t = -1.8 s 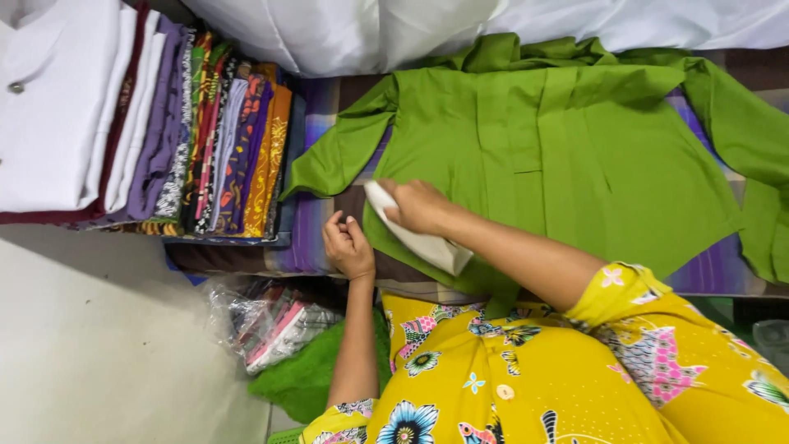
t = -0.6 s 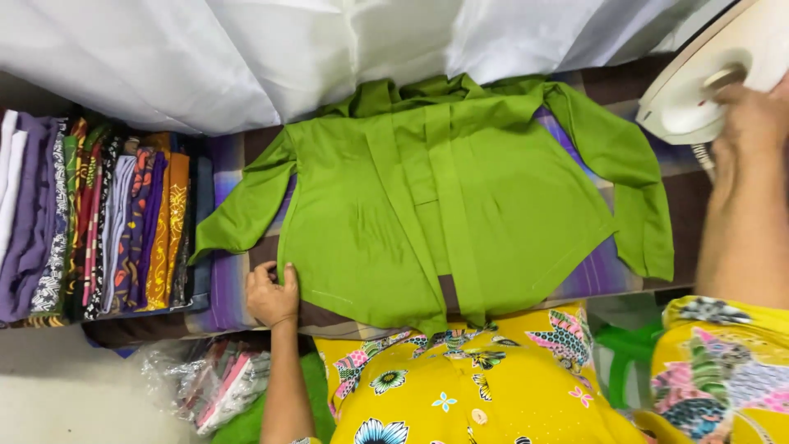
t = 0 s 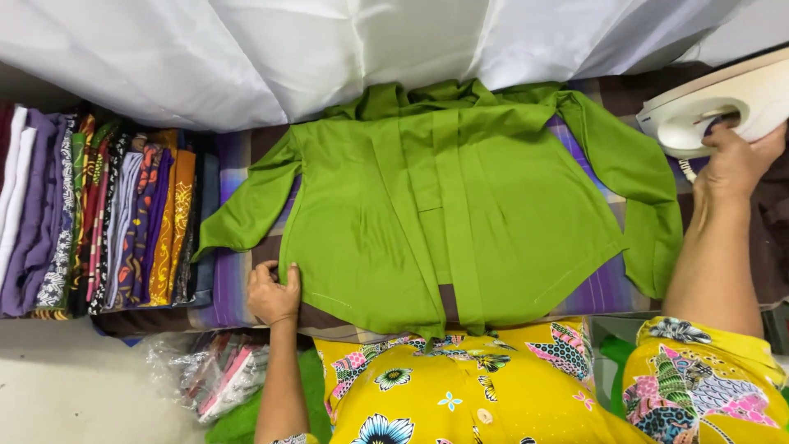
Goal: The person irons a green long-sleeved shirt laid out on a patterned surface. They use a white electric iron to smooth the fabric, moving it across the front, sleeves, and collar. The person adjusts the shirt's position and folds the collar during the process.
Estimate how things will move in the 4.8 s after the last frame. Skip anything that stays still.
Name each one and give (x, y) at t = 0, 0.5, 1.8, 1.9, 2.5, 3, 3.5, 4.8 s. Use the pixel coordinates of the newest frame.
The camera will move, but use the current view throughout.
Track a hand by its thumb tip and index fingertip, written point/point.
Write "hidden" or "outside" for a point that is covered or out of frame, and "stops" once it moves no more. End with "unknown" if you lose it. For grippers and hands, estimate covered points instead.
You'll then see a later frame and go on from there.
green long-sleeved shirt: (430, 201) (430, 201) (433, 242) (430, 243) (436, 255) (438, 266) (442, 266) (436, 252)
left hand: (289, 265)/(275, 265) (304, 241)/(279, 246) (314, 335)/(312, 338) (314, 320)/(310, 324) (319, 358)/(317, 355) (333, 306)/(320, 303) (340, 343)/(336, 340) (386, 158)/(381, 147)
right hand: (708, 130)/(756, 89) (637, 199)/(636, 191) (598, 345)/(609, 329) (587, 324)/(598, 319) (596, 365)/(611, 387) (555, 306)/(561, 315) (589, 331)/(601, 315) (450, 240)/(470, 194)

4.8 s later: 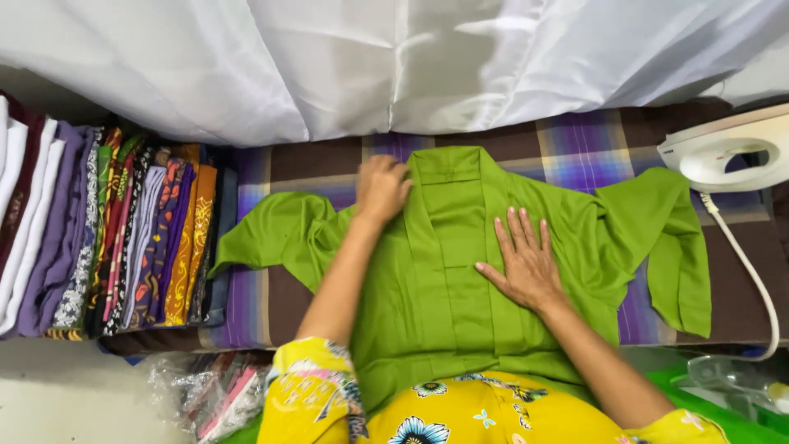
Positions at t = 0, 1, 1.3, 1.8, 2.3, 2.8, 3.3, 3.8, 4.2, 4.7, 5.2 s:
left hand: (409, 182)/(405, 170) (476, 159)/(478, 146) (480, 150)/(478, 149) (479, 148)/(478, 147) (437, 153)/(427, 148) (413, 156)/(406, 147) (433, 275)/(417, 244) (386, 236)/(384, 224) (380, 188)/(376, 187) (379, 192)/(372, 189) (416, 172)/(410, 168)
right hand: (475, 267)/(496, 222) (475, 269)/(495, 221) (474, 269)/(495, 221) (475, 269)/(495, 220) (473, 277)/(492, 220) (473, 276)/(491, 222) (476, 271)/(491, 221) (430, 266)/(437, 232) (421, 276)/(436, 228) (416, 277)/(433, 231) (404, 275)/(420, 218)

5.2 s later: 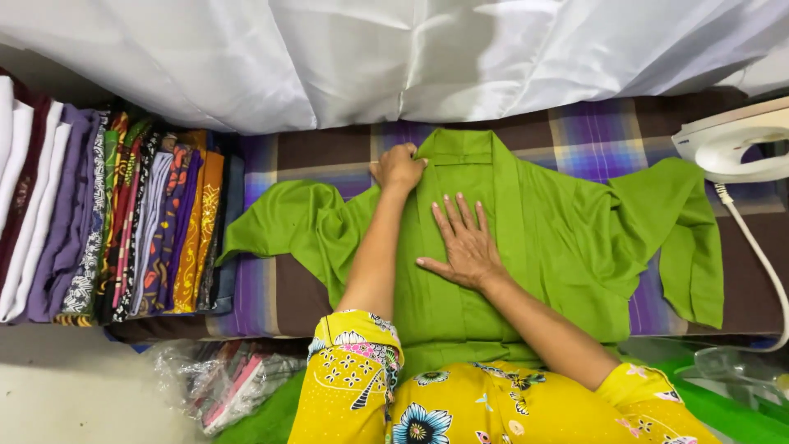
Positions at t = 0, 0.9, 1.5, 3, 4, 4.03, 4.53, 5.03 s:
white electric iron: (742, 146) (742, 146) (742, 146) (742, 146) (742, 146) (742, 146) (754, 132) (783, 215)
left hand: (425, 160)/(420, 155) (428, 203)/(417, 174) (446, 227)/(430, 190) (451, 344)/(450, 310) (521, 340)/(536, 306) stops
right hand: (414, 264)/(431, 207) (437, 243)/(432, 213) (483, 193)/(504, 159) (542, 300)/(546, 268) (638, 262)/(655, 249) (658, 250)/(681, 238) (741, 136)/(778, 139) (768, 236)/(770, 238)

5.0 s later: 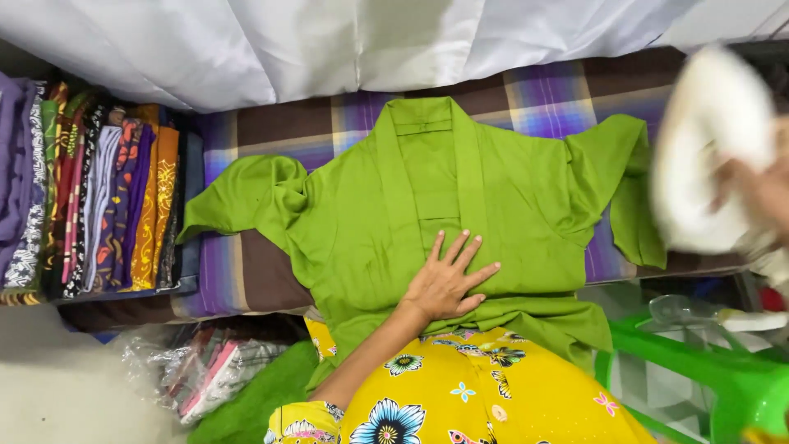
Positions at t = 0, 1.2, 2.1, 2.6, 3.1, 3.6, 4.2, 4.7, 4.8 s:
white electric iron: (713, 154) (523, 237) (508, 168) (526, 278) (516, 219) (522, 260) (511, 209) (528, 283) (530, 290)
left hand: (483, 299)/(501, 266) (480, 296)/(474, 247) stops
right hand: (701, 176)/(703, 179) (514, 210)/(524, 184) (493, 136)/(508, 118) (521, 256)/(529, 227) (502, 193)/(514, 170) (508, 233)/(521, 209) (497, 179)/(509, 158) (521, 261)/(532, 232) (527, 275)/(537, 243)

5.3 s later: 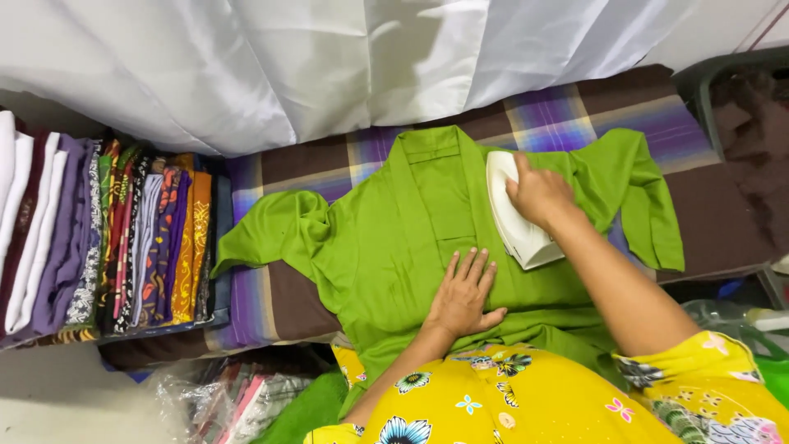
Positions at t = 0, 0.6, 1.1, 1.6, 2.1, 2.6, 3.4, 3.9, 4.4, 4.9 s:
white electric iron: (523, 212) (553, 278) (537, 225) (545, 206) (550, 212) (534, 199) (524, 195) (528, 207) (546, 265) (549, 264)
left hand: (506, 312)/(495, 265) (506, 312)/(495, 265) (507, 311)/(495, 265) (508, 312)/(495, 265) (506, 313)/(495, 266) (505, 312)/(494, 266) (508, 312)/(495, 266) (506, 312)/(495, 266) (505, 312)/(493, 267) (444, 279)/(436, 267)
right hand: (505, 182)/(516, 163) (544, 254)/(553, 229) (523, 193)/(539, 180) (534, 175)/(550, 163) (537, 181)/(552, 165) (519, 173)/(528, 151) (513, 173)/(507, 148) (515, 182)/(517, 160) (536, 240)/(541, 213) (540, 242)/(537, 208)

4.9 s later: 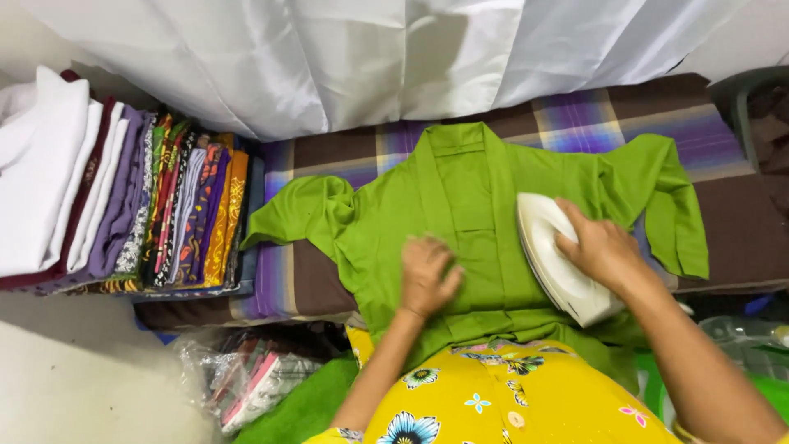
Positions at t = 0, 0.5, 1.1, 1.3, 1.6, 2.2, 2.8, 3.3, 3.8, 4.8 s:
white electric iron: (565, 259) (508, 197) (496, 180) (505, 207) (485, 200) (434, 185) (435, 213) (441, 230) (446, 265) (418, 253)
left hand: (458, 268)/(451, 255) (408, 266)/(394, 241) (405, 265)/(389, 241) (404, 265)/(389, 242) (405, 266)/(389, 242) (406, 266)/(388, 242) (404, 266)/(387, 242) (400, 265)/(387, 241) (359, 269)/(328, 258) (337, 262)/(332, 251)
right hand: (557, 236)/(557, 203) (497, 181)/(487, 154) (488, 170)/(466, 143) (495, 191)/(472, 166) (475, 193)/(457, 162) (421, 174)/(413, 146) (427, 200)/(417, 176) (428, 218)/(418, 190) (444, 255)/(425, 228) (409, 244)/(390, 219)

